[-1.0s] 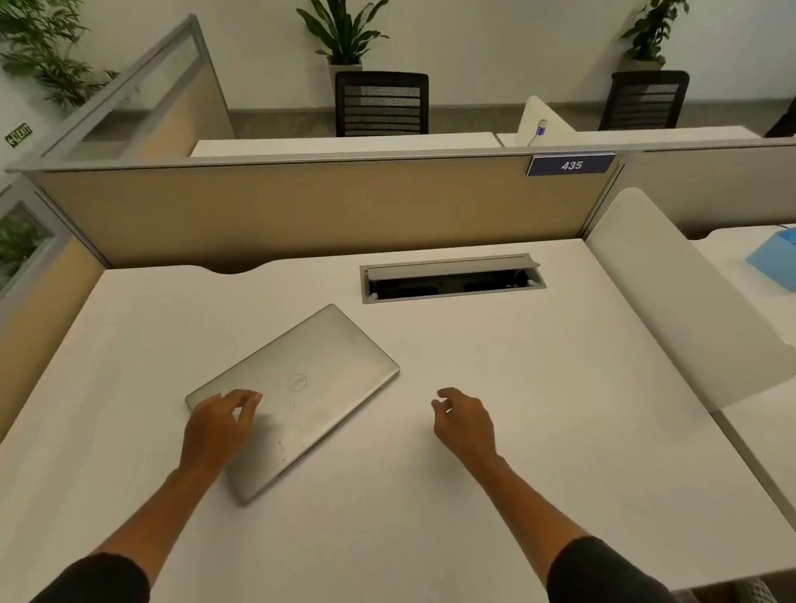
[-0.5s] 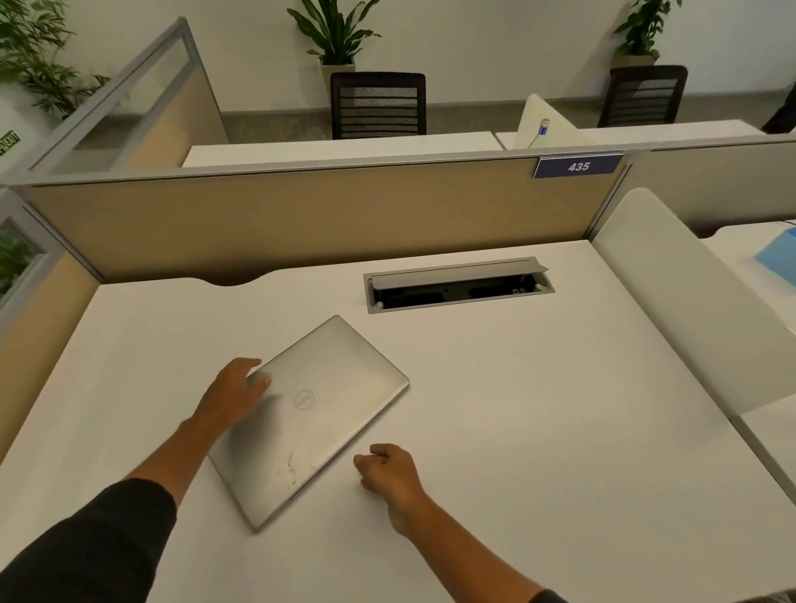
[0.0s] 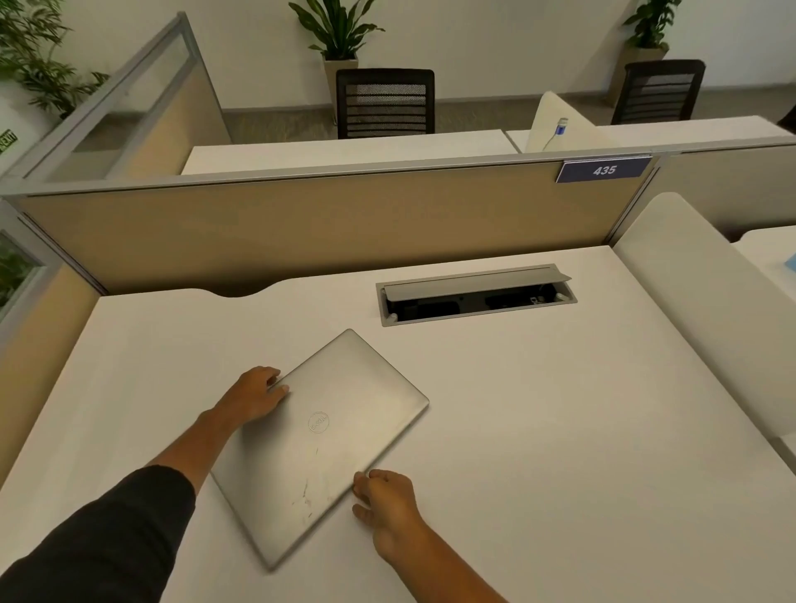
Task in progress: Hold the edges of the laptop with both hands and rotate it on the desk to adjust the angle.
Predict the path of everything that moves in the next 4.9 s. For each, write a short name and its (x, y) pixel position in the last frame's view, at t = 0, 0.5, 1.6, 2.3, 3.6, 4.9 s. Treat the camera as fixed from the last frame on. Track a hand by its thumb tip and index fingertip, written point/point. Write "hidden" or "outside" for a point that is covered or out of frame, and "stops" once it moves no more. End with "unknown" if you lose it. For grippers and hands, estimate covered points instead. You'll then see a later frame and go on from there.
silver Dell laptop: (318, 424) (320, 424) (325, 421) (366, 404) (370, 404) (384, 398)
left hand: (285, 388)/(276, 381) (277, 381)/(281, 376) (263, 434)/(255, 424) (326, 459)/(319, 450) (265, 400)/(261, 405) (301, 371)/(307, 381)
right hand: (352, 490)/(362, 487) (347, 479)/(347, 481) (386, 440)/(377, 432) (418, 375)/(408, 372) (438, 410)/(466, 393) (462, 442)/(461, 447)

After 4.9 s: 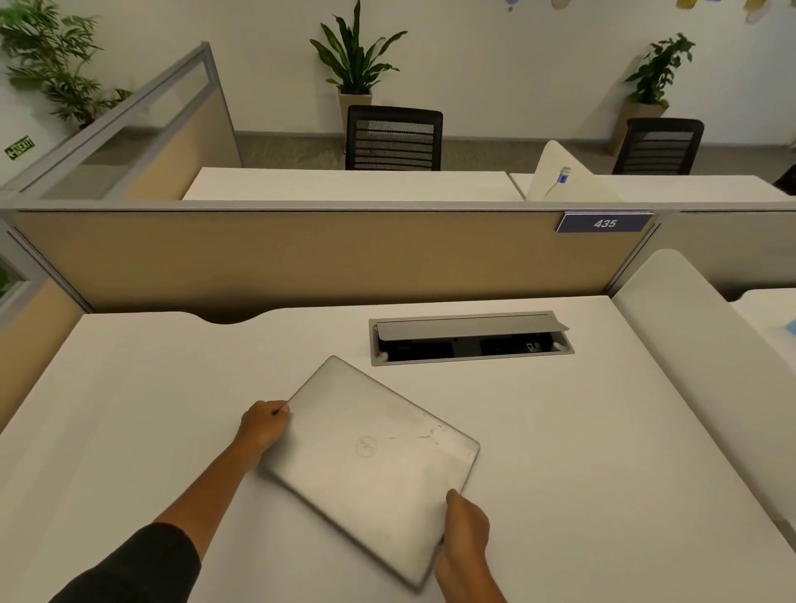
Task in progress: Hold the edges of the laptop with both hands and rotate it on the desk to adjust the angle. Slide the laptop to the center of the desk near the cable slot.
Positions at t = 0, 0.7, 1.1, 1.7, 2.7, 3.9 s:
silver Dell laptop: (366, 448) (394, 437) (409, 429) stops
left hand: (281, 411)/(286, 423) (295, 460)/(301, 445) (319, 457)/(319, 445) (321, 453)/(318, 444) (317, 459)/(317, 453) (318, 463)/(314, 458)
right hand: (445, 504)/(444, 511) (480, 442)/(480, 441) (490, 430)/(490, 423) (487, 418)/(488, 412) (483, 421)/(487, 416) (485, 425)/(490, 419)

